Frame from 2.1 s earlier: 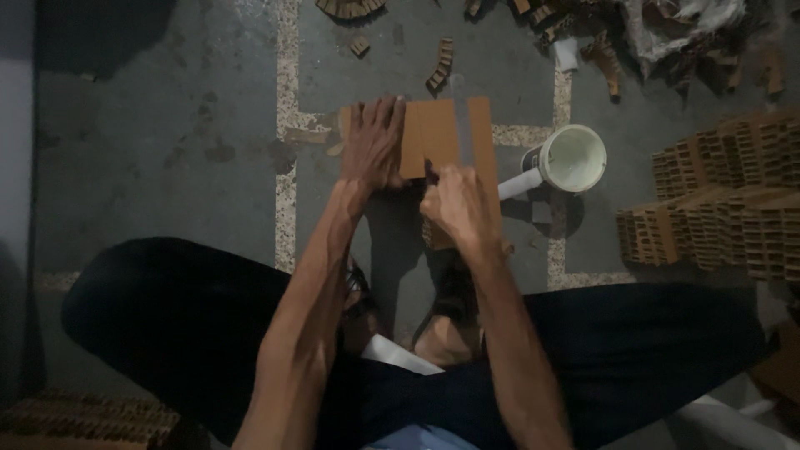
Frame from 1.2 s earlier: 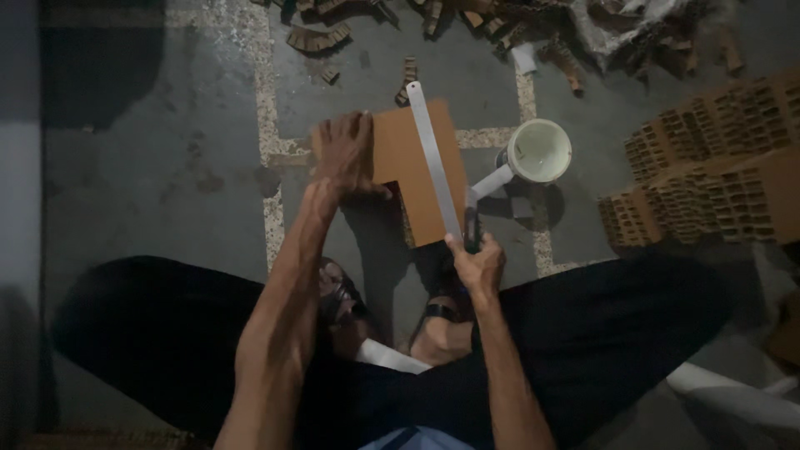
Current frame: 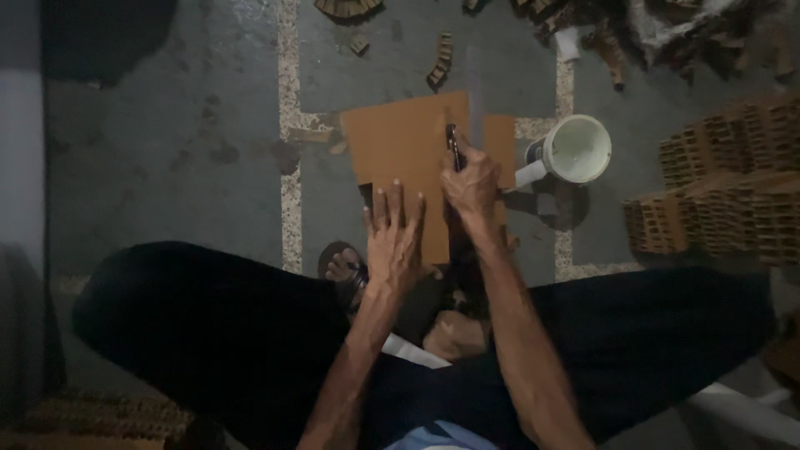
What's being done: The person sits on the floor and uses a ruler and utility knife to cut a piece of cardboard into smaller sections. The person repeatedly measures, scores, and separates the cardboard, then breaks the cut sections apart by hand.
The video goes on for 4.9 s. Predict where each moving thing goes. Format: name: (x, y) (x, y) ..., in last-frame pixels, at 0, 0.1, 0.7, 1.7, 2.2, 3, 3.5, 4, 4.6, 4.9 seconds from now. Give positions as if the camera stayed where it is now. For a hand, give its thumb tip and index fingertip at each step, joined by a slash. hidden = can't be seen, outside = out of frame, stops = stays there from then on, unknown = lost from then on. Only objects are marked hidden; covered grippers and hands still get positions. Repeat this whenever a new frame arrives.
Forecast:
steel ruler: (476, 106) (475, 108) (477, 110) (477, 126) (483, 145) (453, 158) (439, 158) stops
dark utility knife: (455, 148) (455, 149) (456, 150) (457, 204) (502, 206) (467, 200) (466, 209) stops
L-shaped honeycomb cardboard: (406, 160) (406, 162) (407, 160) (412, 163) (423, 174) (407, 161) stops
left hand: (435, 276)/(419, 194) (435, 276)/(419, 194) (438, 278)/(419, 194) (438, 274)/(422, 193) (440, 257)/(424, 202) (431, 186)/(411, 126) (432, 188)/(416, 116) (431, 190)/(416, 117) (428, 187)/(431, 128) (429, 190)/(431, 131)
right hand: (449, 150)/(455, 128) (449, 150)/(455, 126) (449, 153)/(460, 128) (458, 211)/(459, 193) (486, 217)/(501, 196) (453, 206)/(468, 189) (446, 212)/(453, 198) stops

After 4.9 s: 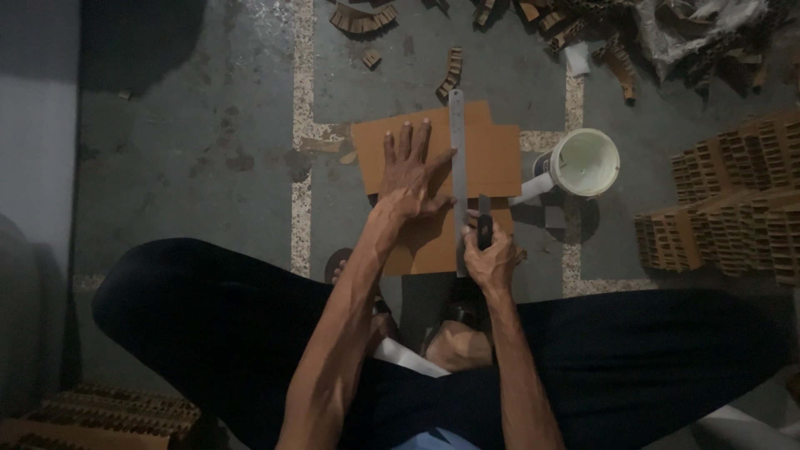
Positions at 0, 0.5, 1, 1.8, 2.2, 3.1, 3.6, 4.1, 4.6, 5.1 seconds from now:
steel ruler: (459, 179) (458, 181) (458, 181) (455, 181) (456, 182) (457, 187) (458, 181) (464, 168) (491, 137) (492, 138)
dark utility knife: (484, 229) (484, 230) (483, 231) (481, 228) (488, 211) (470, 152) (476, 209) (494, 225) (497, 187) (481, 163)
left hand: (449, 208)/(453, 151) (451, 207)/(453, 151) (449, 209)/(452, 151) (449, 197)/(448, 151) (452, 189)/(454, 142) (449, 190)/(457, 138) (451, 187)/(456, 139) (447, 195)/(449, 151) (446, 285)/(441, 196) (451, 286)/(446, 198)
right hand: (466, 231)/(471, 216) (466, 231)/(471, 216) (467, 232)/(470, 218) (464, 228)/(469, 214) (477, 211)/(485, 200) (465, 151)/(469, 134) (482, 219)/(484, 201) (478, 229)/(501, 208) (494, 189)/(508, 170) (474, 161)/(479, 152)

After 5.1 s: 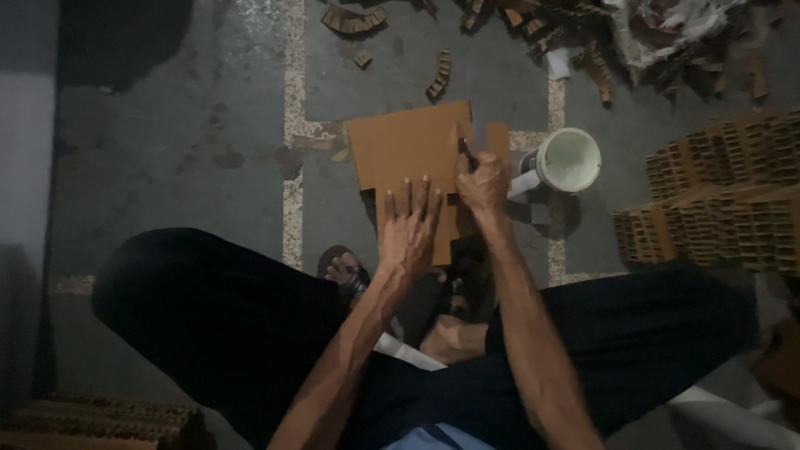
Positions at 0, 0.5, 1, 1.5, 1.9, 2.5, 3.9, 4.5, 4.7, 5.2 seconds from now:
steel ruler: (479, 131) (478, 135) (478, 138) (467, 141) (459, 121) (460, 121) (505, 177) (484, 143) (502, 142) (502, 142)
dark utility knife: (468, 155) (465, 135) (487, 201) (493, 204) (462, 150) (453, 149) (495, 215) (471, 182) (469, 180) (487, 192)
L-shaped honeycomb cardboard: (412, 169) (413, 167) (414, 166) (415, 165) (413, 168) (412, 168) (416, 174) (327, 138) (359, 141) (418, 226)
left hand: (439, 275)/(434, 189) (443, 279)/(434, 190) (446, 273)/(436, 185) (444, 276)/(436, 187) (442, 274)/(437, 188) (444, 279)/(436, 186) (439, 223)/(375, 188) (317, 211)/(312, 200) (348, 214)/(345, 206) (389, 217)/(348, 178)
right hand: (461, 153)/(466, 145) (455, 136)/(475, 137) (472, 177)/(471, 164) (483, 193)/(483, 175) (457, 146)/(459, 128) (445, 146)/(452, 138) (475, 213)/(504, 191) (463, 193)/(476, 164) (477, 180)/(485, 161) (515, 260)/(502, 240)

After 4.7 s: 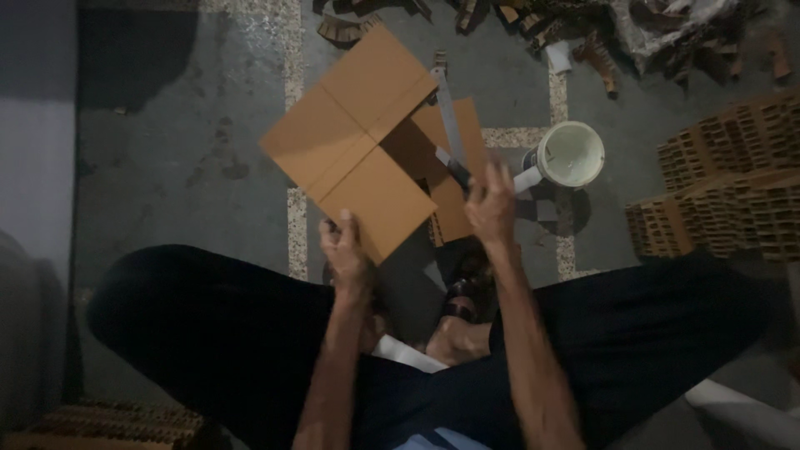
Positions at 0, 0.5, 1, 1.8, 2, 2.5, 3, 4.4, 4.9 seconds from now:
dark utility knife: (460, 174) (479, 180) stops
L-shaped honeycomb cardboard: (354, 144) (409, 220) (408, 233) (416, 254) (438, 257) (465, 241) (465, 244) (457, 253) (459, 258)
narrow honeycomb cardboard strip: hidden hidden hidden hidden hidden (448, 267) (445, 258) (469, 246) (475, 245)
left hand: (347, 214)/(345, 208) (378, 211)/(339, 177) (393, 241)/(376, 221) (412, 266)/(386, 224) (420, 280)/(383, 223) (441, 317)/(431, 296) (450, 313)/(443, 278) (448, 310)/(447, 279) (452, 305)/(453, 274)
right hand: (472, 175)/(479, 156) (508, 249)/(495, 231) (510, 192)/(503, 174) (480, 227)/(466, 198) (464, 253)/(462, 217) (443, 279)/(436, 254) (453, 260)/(434, 240) (470, 265)/(465, 237) (485, 267)/(475, 233)

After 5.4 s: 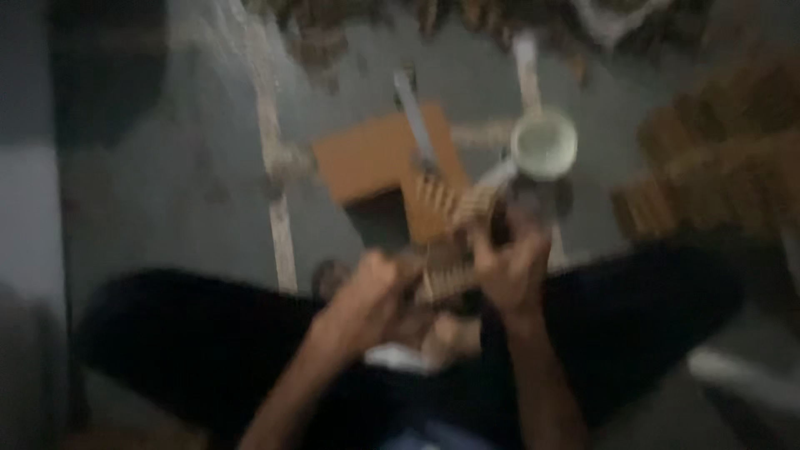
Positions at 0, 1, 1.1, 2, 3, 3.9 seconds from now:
L-shaped honeycomb cardboard: (448, 252) (441, 251) (438, 245) (421, 251) (417, 251) (422, 263)
narrow honeycomb cardboard strip: (475, 210) (438, 216) (436, 216) (417, 213) (438, 82) (465, 101)
left hand: (438, 307)/(436, 275) (416, 296)/(417, 265) (406, 295)/(405, 264) (411, 292)/(412, 261) (396, 302)/(394, 272) (407, 310)/(404, 278)
right hand: (471, 217)/(467, 214) (557, 212)/(539, 195) (630, 268)/(611, 231) (462, 241)/(452, 219) (454, 255)/(454, 213) (466, 198)/(466, 190)

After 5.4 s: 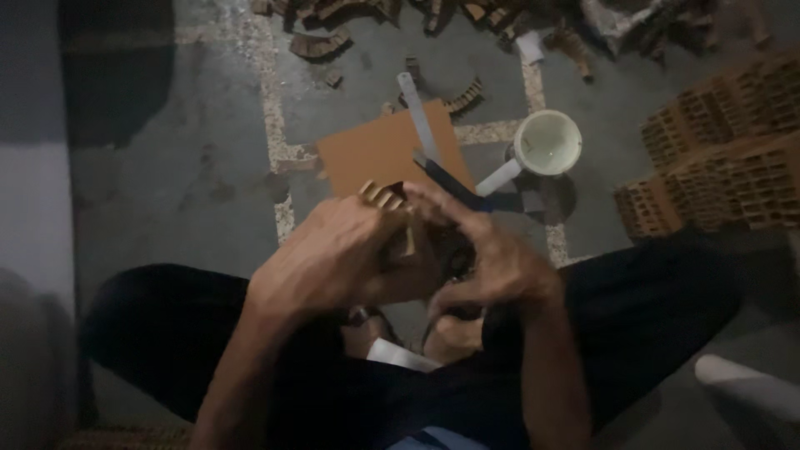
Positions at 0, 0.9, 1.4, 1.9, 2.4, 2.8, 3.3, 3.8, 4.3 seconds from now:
steel ruler: (422, 126) (422, 126) (422, 126) (422, 126) (422, 126) (422, 126) (422, 126) (428, 109) (441, 110)
dark utility knife: (450, 184) (450, 184) (450, 184) (450, 184) (450, 184) (450, 173) (447, 176) (446, 164) (481, 143)
L-shaped honeycomb cardboard: (406, 244) (427, 210) (428, 226) (453, 227) (250, 158) (213, 171) (270, 224) (258, 217) (258, 217)
L-shaped honeycomb cardboard: (394, 151) (394, 151) (394, 151) (394, 151) (394, 151) (394, 151) (394, 151) (394, 151) (406, 118)
narrow honeycomb cardboard strip: hidden (422, 245) (440, 239) (581, 192) (572, 77) (546, 64) stops
left hand: (405, 274)/(415, 226) (427, 249)/(414, 217) (445, 285)/(440, 237) (441, 291)/(448, 249) (241, 189)/(213, 145) (172, 192)/(193, 164) (232, 227)/(234, 228) (358, 181)/(322, 140) (403, 190)/(392, 125)
right hand: (439, 294)/(417, 190) (469, 205)/(496, 163) (430, 255)/(444, 216) (605, 168)/(566, 165) (588, 148)/(558, 132) (453, 194)/(460, 173) (454, 196)/(463, 177) (451, 184)/(456, 177) (474, 154)/(490, 149)

